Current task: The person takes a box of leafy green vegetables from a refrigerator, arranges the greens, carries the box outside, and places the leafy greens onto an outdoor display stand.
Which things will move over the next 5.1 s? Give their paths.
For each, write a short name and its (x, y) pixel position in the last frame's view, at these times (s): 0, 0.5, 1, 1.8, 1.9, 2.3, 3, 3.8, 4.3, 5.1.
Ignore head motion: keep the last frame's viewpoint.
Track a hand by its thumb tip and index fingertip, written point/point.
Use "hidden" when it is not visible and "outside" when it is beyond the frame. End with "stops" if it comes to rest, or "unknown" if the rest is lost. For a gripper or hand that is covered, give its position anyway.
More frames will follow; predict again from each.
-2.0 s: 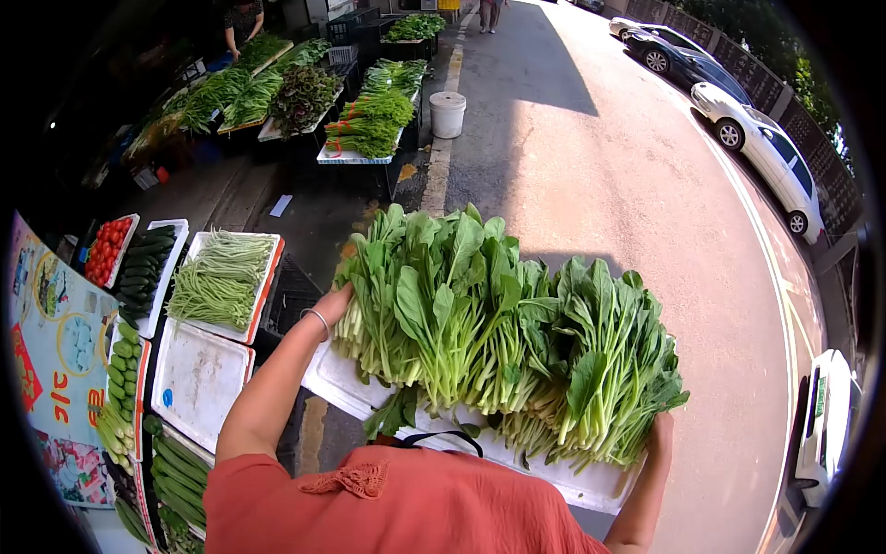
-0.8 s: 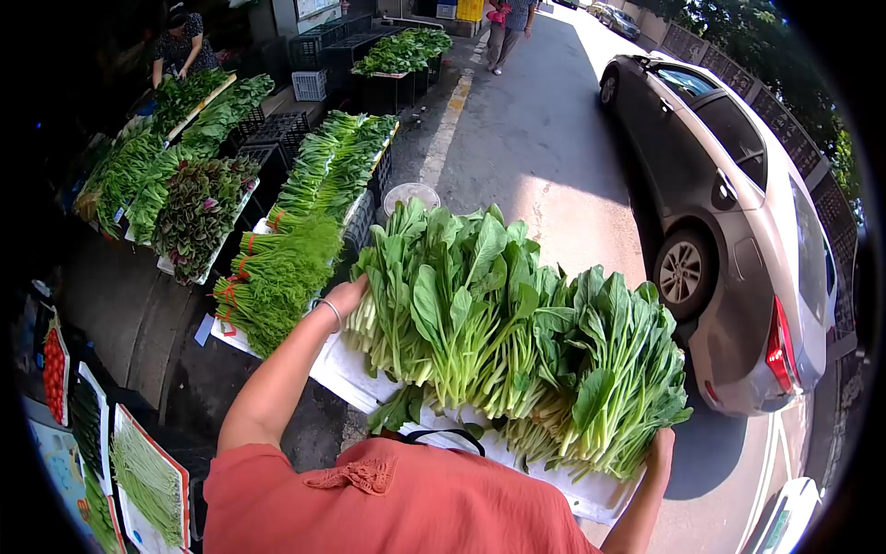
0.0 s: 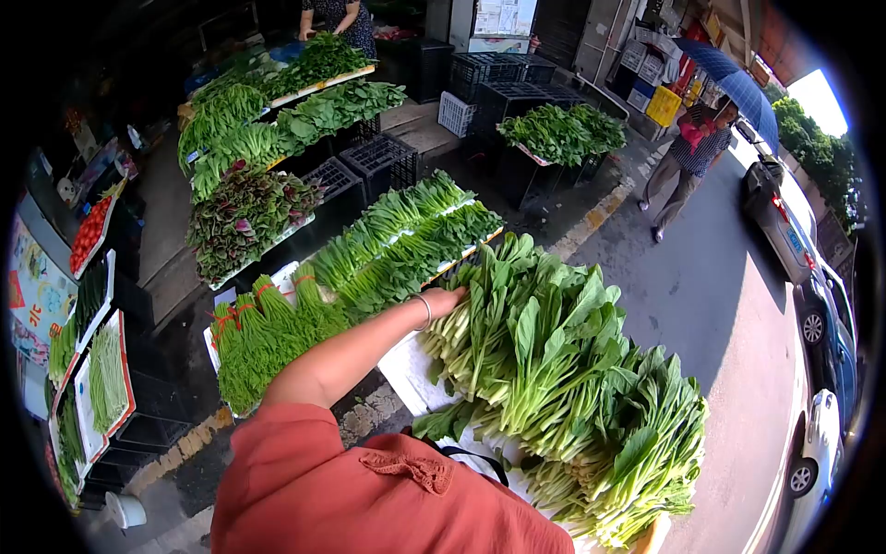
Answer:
white foam tray of leafy greens: (551, 395) (630, 286) (614, 206) (551, 118) (543, 114) (494, 98) (412, 91) (411, 68) (437, 81) (382, 115)
left hand: (465, 289)/(450, 303) (547, 225)/(535, 237) (544, 175)/(537, 187) (488, 107)/(485, 123) (484, 107)/(482, 121) (439, 129)/(436, 135) (388, 134)/(388, 145) (479, 87)/(473, 96) (525, 93)/(517, 99) (458, 105)/(448, 107)

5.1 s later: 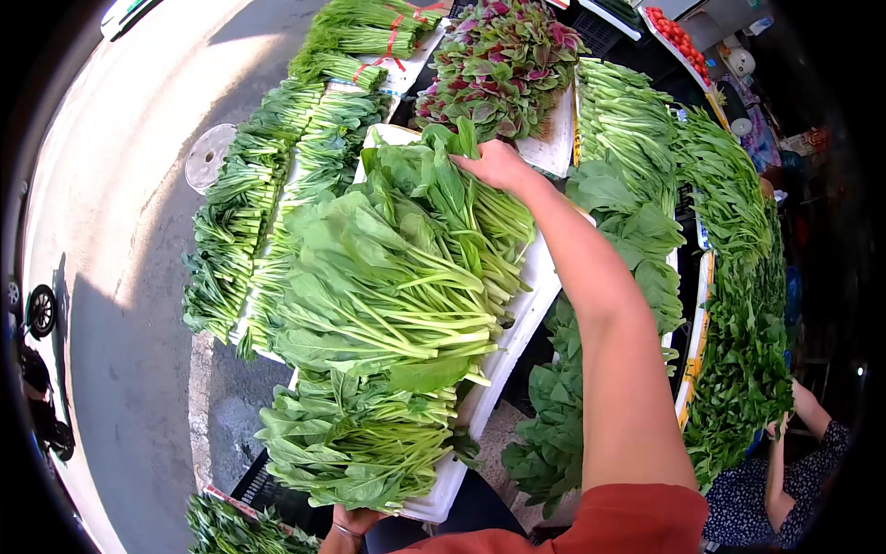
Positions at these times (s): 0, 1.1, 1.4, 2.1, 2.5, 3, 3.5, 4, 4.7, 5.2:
white foam tray of leafy greens: (404, 319) (426, 263) (425, 257) (435, 246) (446, 257) (428, 283) (440, 281) (435, 283) (440, 281) (434, 298)
left hand: (345, 476)/(375, 469) (386, 439)/(407, 438) (390, 440)/(409, 440) (318, 475)/(322, 475) (306, 270)/(309, 272) (349, 241)/(357, 242) (369, 226)/(370, 234) (386, 206)/(387, 220) (375, 191)/(375, 213) (280, 374)/(283, 388)
right hand: (453, 160)/(472, 166) (463, 153)/(462, 160) (453, 145)/(451, 145) (513, 151)/(506, 149) (549, 296)/(538, 290) (518, 357)/(525, 360) (530, 343)/(537, 347) (527, 344)/(530, 349) (527, 338)/(530, 345) (533, 344)/(516, 344)

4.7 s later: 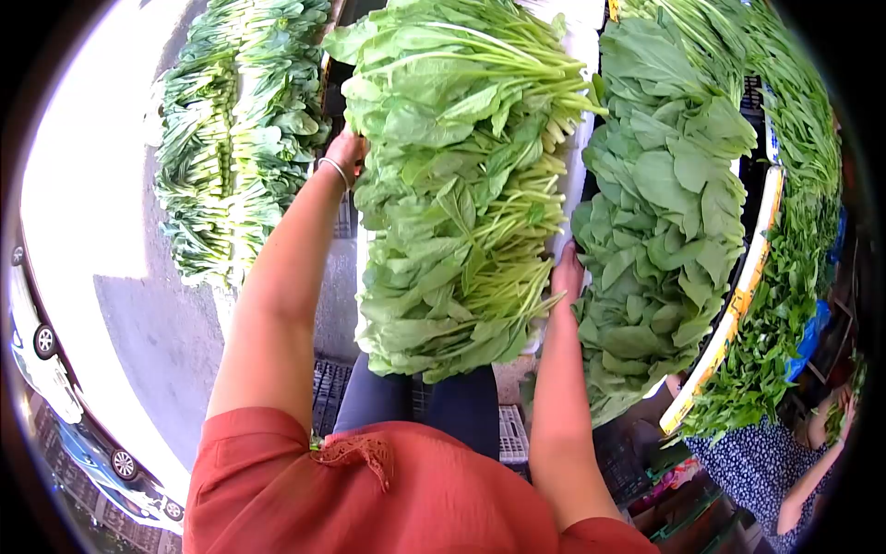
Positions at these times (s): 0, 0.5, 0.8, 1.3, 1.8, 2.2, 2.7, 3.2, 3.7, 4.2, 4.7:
white foam tray of leafy greens: (464, 180) (461, 204) (459, 189) stops
left hand: (355, 106)/(365, 121) (323, 329)/(329, 333) (348, 352)/(353, 351) (414, 442)/(414, 425) unknown
right hand: (570, 239)/(573, 239) (578, 259)/(559, 251) (610, 302)/(596, 278) (503, 463)/(501, 447) (525, 462)/(525, 443) (509, 464)/(508, 447) (422, 266)/(482, 173) unknown

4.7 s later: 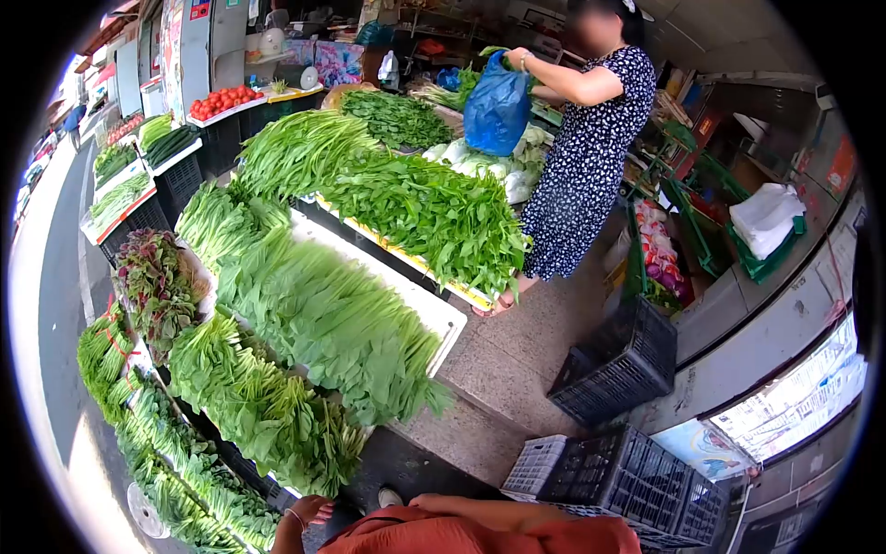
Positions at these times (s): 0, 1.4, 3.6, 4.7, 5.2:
left hand: (325, 500)/(330, 505) (325, 536)/(325, 535) (328, 538)/(330, 538) outside outside
right hand: (410, 510)/(412, 511) (419, 484)/(420, 484) (429, 490)/(430, 490) outside outside

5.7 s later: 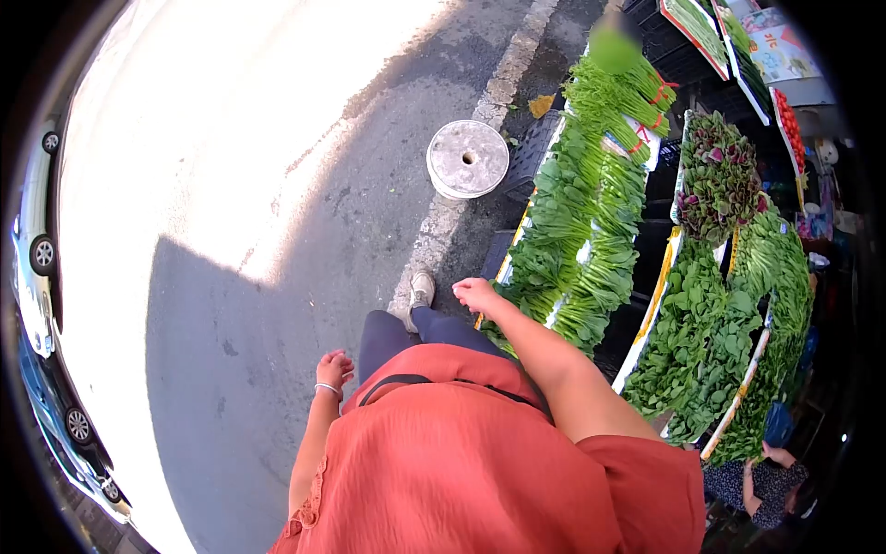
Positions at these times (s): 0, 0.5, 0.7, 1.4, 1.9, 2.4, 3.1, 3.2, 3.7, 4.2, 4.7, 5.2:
left hand: (342, 355)/(343, 351) (316, 221)/(318, 223) (313, 153)/(313, 156) (386, 142)/(387, 146) (442, 143)/(442, 147) (445, 88)/(444, 93) (450, 98)/(448, 103) (453, 96)/(451, 101) (443, 77)/(441, 81) outside outside/(494, 3) outside
right hand: (456, 289)/(454, 290) (490, 297)/(488, 299) (461, 291)/(459, 295) (457, 269)/(451, 271) (490, 290)/(485, 294) (467, 265)/(460, 267) (429, 269)/(429, 266) (433, 263)/(431, 262) (495, 215)/(490, 220) (509, 51)/(508, 55) (476, 91)/(470, 93) (483, 95)/(477, 98)

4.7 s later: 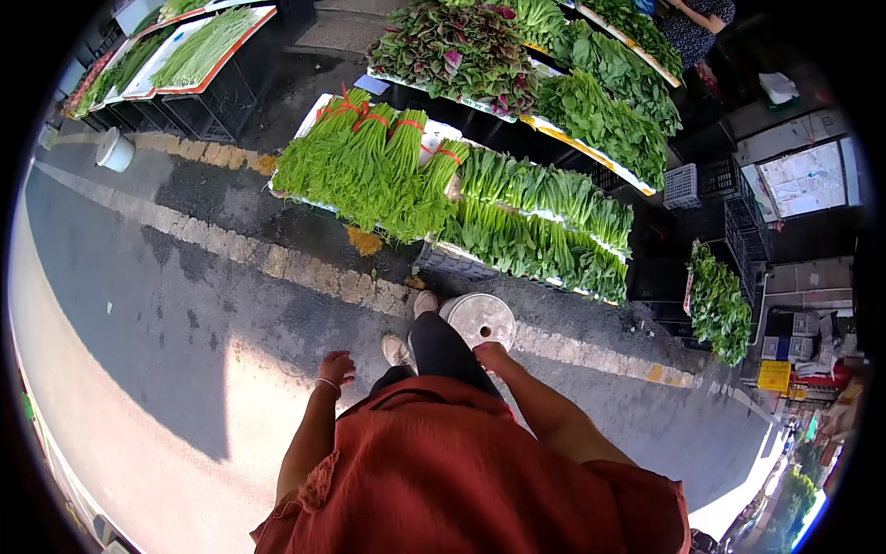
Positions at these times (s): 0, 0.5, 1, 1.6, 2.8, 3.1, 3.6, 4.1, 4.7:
left hand: (346, 357)/(348, 352) (316, 384)/(317, 382) (337, 360)/(341, 360) (323, 383)/(326, 378) (327, 257)/(328, 258) (342, 233)/(341, 235) (288, 220)/(289, 224) (243, 222)/(243, 226) (244, 221)/(246, 225)
right hand: (473, 355)/(473, 359) (473, 348)/(474, 350) (481, 352)/(479, 354) (480, 350)/(481, 355) (455, 262)/(453, 267) (451, 239)/(450, 238) (433, 293)/(433, 296) (382, 256)/(383, 256) (377, 244)/(380, 247)

